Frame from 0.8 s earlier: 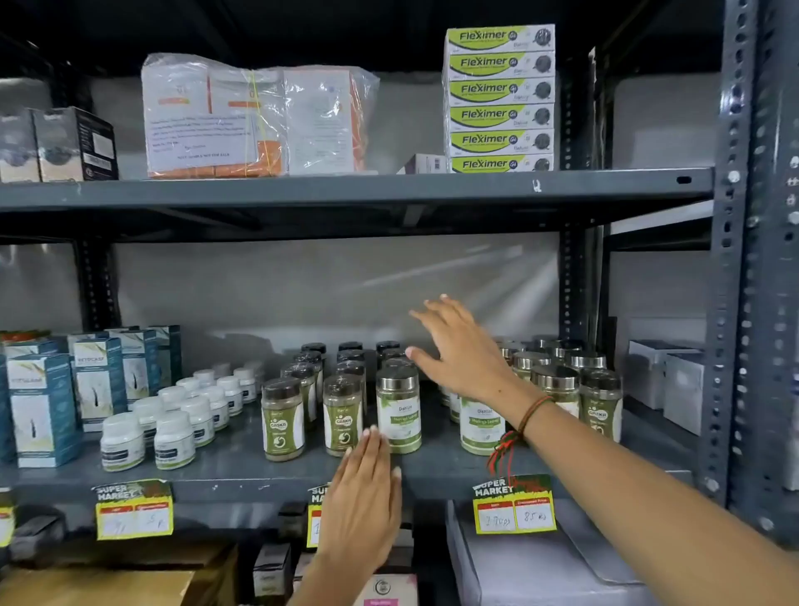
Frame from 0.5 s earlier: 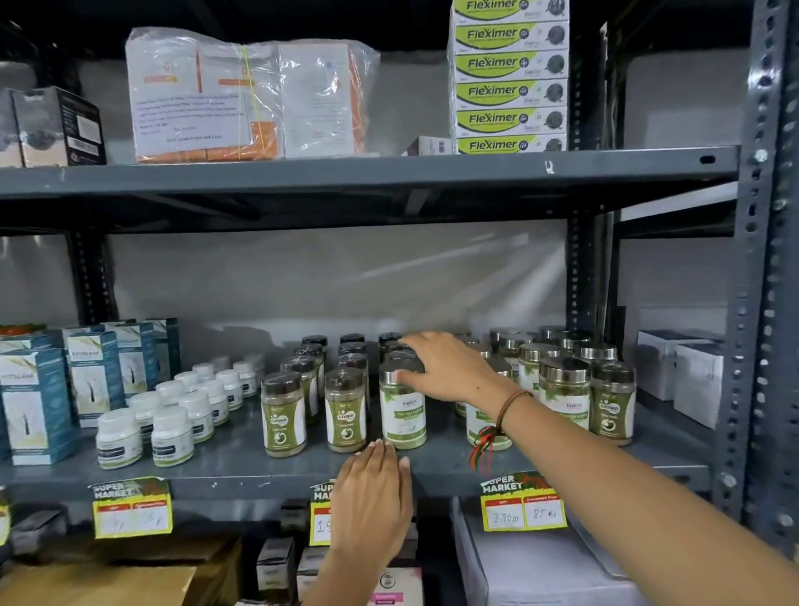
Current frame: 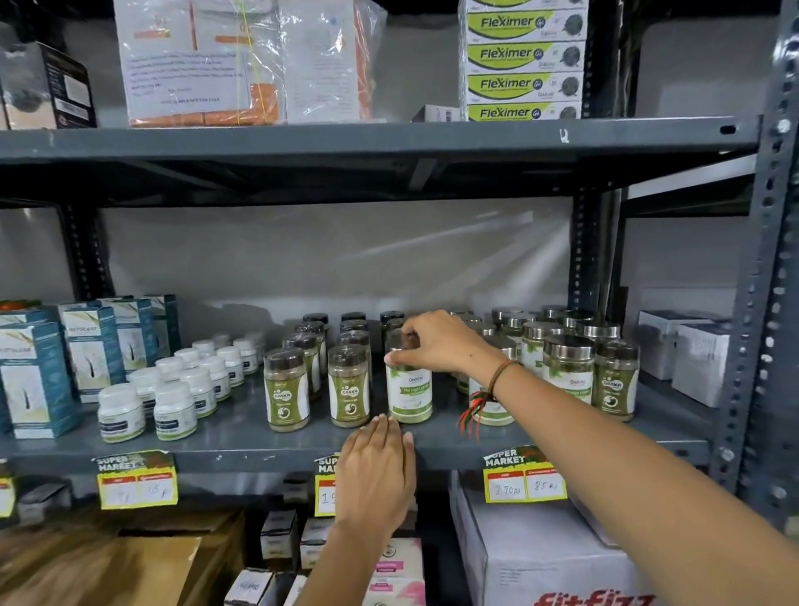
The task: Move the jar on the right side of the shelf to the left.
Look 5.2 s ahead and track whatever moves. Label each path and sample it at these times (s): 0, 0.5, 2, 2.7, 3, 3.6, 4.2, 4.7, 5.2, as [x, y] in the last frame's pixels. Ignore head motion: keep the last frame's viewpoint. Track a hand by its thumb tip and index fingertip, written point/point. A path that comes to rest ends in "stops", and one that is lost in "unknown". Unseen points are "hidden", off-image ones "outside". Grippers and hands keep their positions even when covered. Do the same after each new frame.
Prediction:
silver-lidded jar with white and green label: [408, 380] [520, 367] [674, 391] [674, 391] [674, 391] [674, 391] [674, 391] [681, 392] [651, 381]
dark-lidded jar with olive green label: [615, 380] [615, 380] [616, 375] [598, 288] [479, 295] [412, 381] stops
right hand: [383, 356]/[419, 354] [493, 326]/[512, 314] [606, 363]/[608, 327] [589, 288]/[584, 247] [478, 286]/[474, 253] [402, 365]/[403, 335] [467, 330]/[469, 301] [637, 354]/[665, 349] [619, 357]/[637, 345]

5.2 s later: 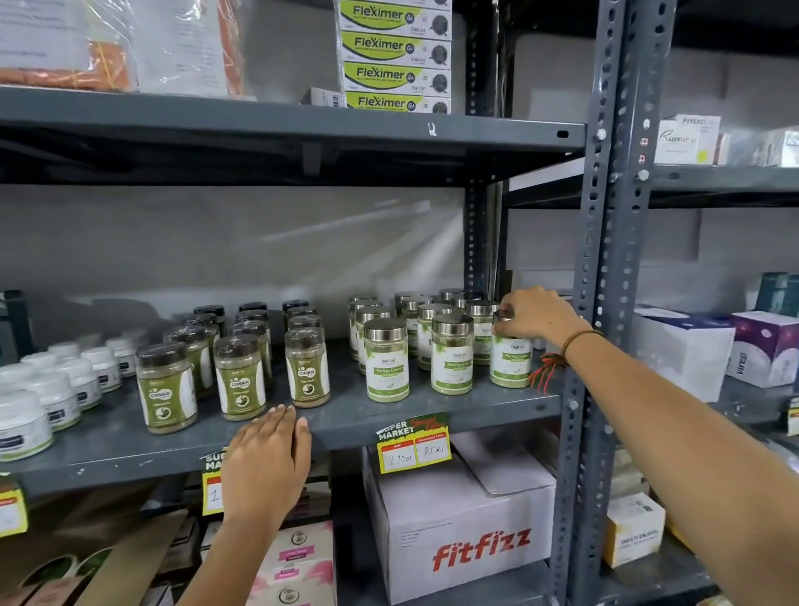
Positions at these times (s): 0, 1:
right hand: [493, 330]/[508, 319] [288, 350]/[296, 318]

